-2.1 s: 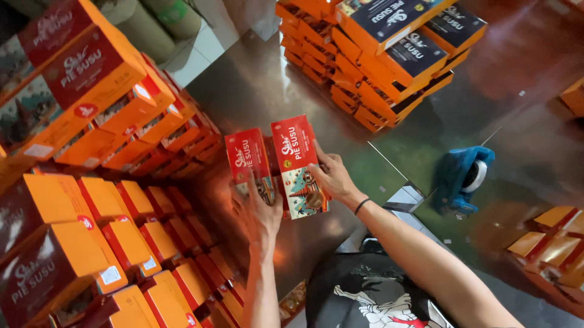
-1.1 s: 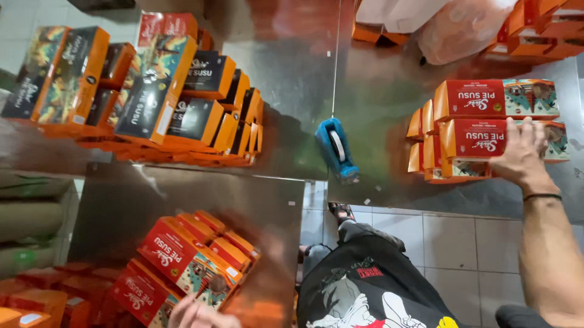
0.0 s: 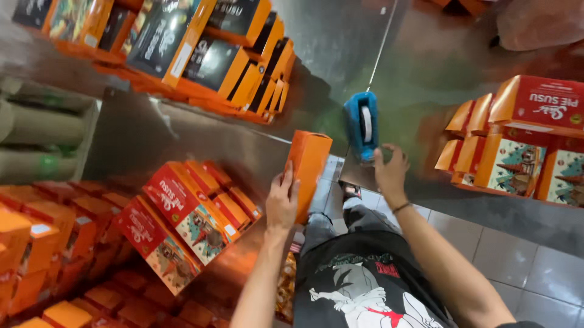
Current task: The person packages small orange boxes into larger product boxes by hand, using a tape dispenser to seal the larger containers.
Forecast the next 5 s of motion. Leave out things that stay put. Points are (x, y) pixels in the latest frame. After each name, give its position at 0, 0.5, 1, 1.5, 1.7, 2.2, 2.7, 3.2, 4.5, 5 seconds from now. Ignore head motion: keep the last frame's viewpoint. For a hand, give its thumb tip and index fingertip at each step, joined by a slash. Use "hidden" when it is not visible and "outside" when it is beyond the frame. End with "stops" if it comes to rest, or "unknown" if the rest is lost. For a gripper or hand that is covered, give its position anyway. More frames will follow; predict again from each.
red and orange Pie Susu box: (306, 173) (294, 173) (291, 174) (292, 170) (294, 168) (291, 179) (279, 175) (275, 176) (305, 171) (281, 181)
left hand: (298, 187)/(291, 170) (304, 189)/(304, 184) (299, 191)/(293, 193) (299, 192)/(291, 196) (296, 190)/(288, 192) (306, 196)/(295, 176) (295, 189)/(287, 177) (291, 192)/(288, 185) (289, 196)/(258, 186) (291, 196)/(288, 195)
right hand: (374, 155)/(379, 153) (374, 166)/(376, 169) (312, 197)/(318, 193) (291, 177)/(304, 180) (296, 178)/(308, 179) (311, 186)/(313, 180) (370, 152)/(374, 158) (369, 179)/(371, 179) (317, 176)/(318, 170) (367, 147)/(367, 151)

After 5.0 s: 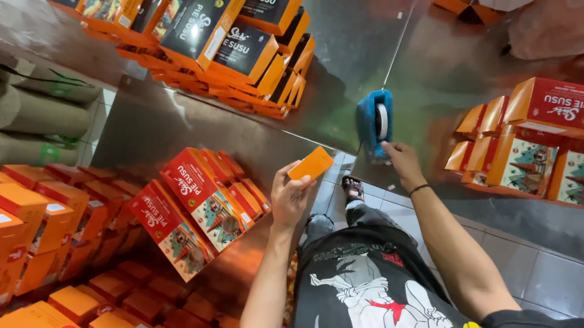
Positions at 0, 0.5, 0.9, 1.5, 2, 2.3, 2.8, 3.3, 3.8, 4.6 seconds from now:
red and orange Pie Susu box: (309, 167) (305, 168) (314, 176) (333, 199) (164, 198) stops
red and orange Pie Susu box: (549, 105) (549, 105) (549, 105) (549, 105) (549, 105) (549, 105) (549, 105) (569, 112) (339, 165) (306, 174)
left hand: (313, 185)/(312, 183) (310, 187)/(308, 184) (317, 199)/(315, 202) (319, 233)/(318, 229) (123, 251)/(132, 236) (131, 236)/(134, 232) unknown
right hand: (384, 145)/(383, 149) (383, 175)/(383, 177) (322, 192)/(340, 161) (334, 177)/(324, 182) (221, 176)/(216, 162) (200, 173)/(199, 160) (346, 156)/(334, 132) (552, 141)/(572, 107) (351, 168)/(345, 169) (395, 176)/(401, 179)

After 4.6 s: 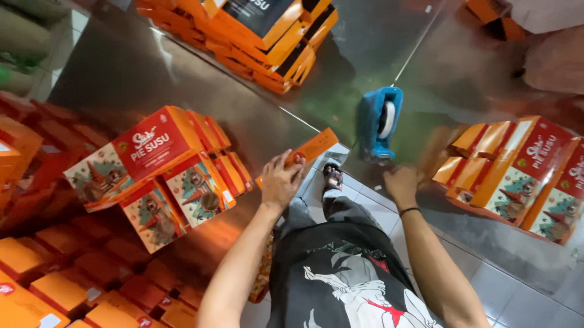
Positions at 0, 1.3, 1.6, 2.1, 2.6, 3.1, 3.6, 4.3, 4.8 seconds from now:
red and orange Pie Susu box: (299, 158) (326, 170) (330, 162) (318, 163) (314, 164) (305, 154) (336, 166) (304, 160) (309, 162)
left hand: (303, 173)/(302, 173) (318, 193)/(296, 159) (325, 180)/(328, 173) (315, 179)/(318, 173) (319, 182)/(322, 179) (314, 173)/(312, 167) (309, 182)/(256, 160) (306, 178)/(301, 176) (308, 186)/(308, 183)
right hand: (387, 176)/(392, 179) (328, 182)/(336, 167) (404, 143)/(400, 154) (383, 164)/(385, 168) (331, 174)/(352, 145) (321, 157)/(331, 143) (331, 180)/(328, 178) (384, 162)/(384, 165) (341, 188)/(352, 148)

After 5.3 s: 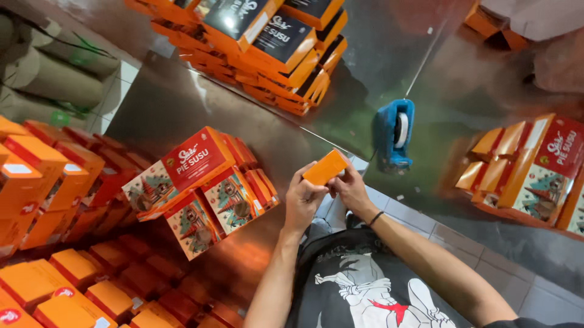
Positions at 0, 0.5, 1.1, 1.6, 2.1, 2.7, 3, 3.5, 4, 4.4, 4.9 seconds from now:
red and orange Pie Susu box: (325, 169) (279, 205) (208, 213) stops
red and orange Pie Susu box: (544, 168) (544, 168) (544, 168) (544, 168) (475, 154) (327, 168) (323, 174) (323, 171) (325, 169) (337, 187) (335, 165)
left hand: (329, 192)/(326, 191) (227, 275)/(239, 262) (170, 253)/(166, 250) unknown
right hand: (325, 181)/(335, 154) (329, 168)/(314, 179) (256, 203)/(248, 178) (449, 157)/(455, 158) (474, 181)/(484, 172) (399, 159)/(403, 162) (401, 175)/(399, 178) (328, 189)/(333, 183) (319, 178)/(330, 180) (360, 177)/(364, 165) (403, 153)/(399, 160)

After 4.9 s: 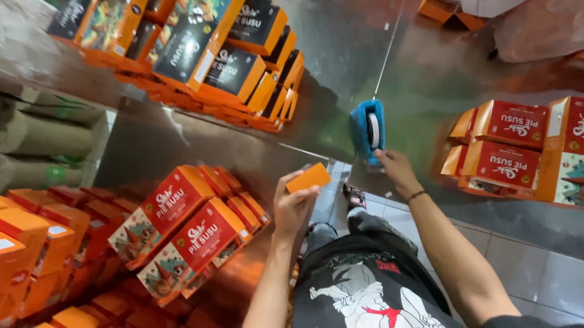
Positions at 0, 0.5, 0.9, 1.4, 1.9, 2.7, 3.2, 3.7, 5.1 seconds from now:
red and orange Pie Susu box: (308, 179) (295, 182) (298, 188) (290, 180) (307, 186) (291, 185) (299, 190) (307, 208) (126, 266)
left hand: (318, 196)/(317, 193) (308, 196)/(305, 192) (313, 203)/(312, 200) (285, 196)/(272, 191) (314, 205)/(292, 181) (298, 202)/(293, 196) (305, 213)/(304, 215) (310, 241)/(309, 241) (165, 263)/(113, 270)
right hand: (377, 152)/(377, 158) (382, 179)/(385, 182) (317, 191)/(327, 169) (320, 175)/(335, 174) (318, 202)/(317, 196) (386, 175)/(386, 182) (303, 197)/(320, 169) (305, 193)/(302, 186) (221, 271)/(189, 252)

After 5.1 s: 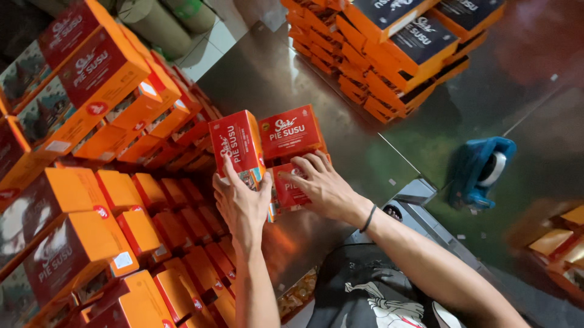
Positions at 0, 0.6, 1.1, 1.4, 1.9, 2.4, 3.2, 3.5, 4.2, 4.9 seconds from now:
red and orange Pie Susu box: (241, 164) (252, 160) (249, 169) stops
red and orange Pie Susu box: outside outside outside outside (418, 180) (401, 181) (400, 182) (401, 179) (431, 186) (420, 183)
left hand: (268, 181)/(224, 161) (269, 179)/(228, 158) (326, 197)/(332, 216) (460, 227)/(461, 219) (402, 193)/(400, 174) (402, 197)/(400, 194) (396, 198)/(388, 196) (395, 197)/(387, 195) (431, 207)/(436, 194) (423, 203)/(426, 195)
right hand: (301, 215)/(286, 183) (300, 218)/(292, 178) outside outside (491, 204)/(496, 202) (472, 213)/(471, 217) (394, 185)/(402, 197) (394, 190)/(394, 197) (511, 192)/(513, 189) (451, 213)/(450, 203)

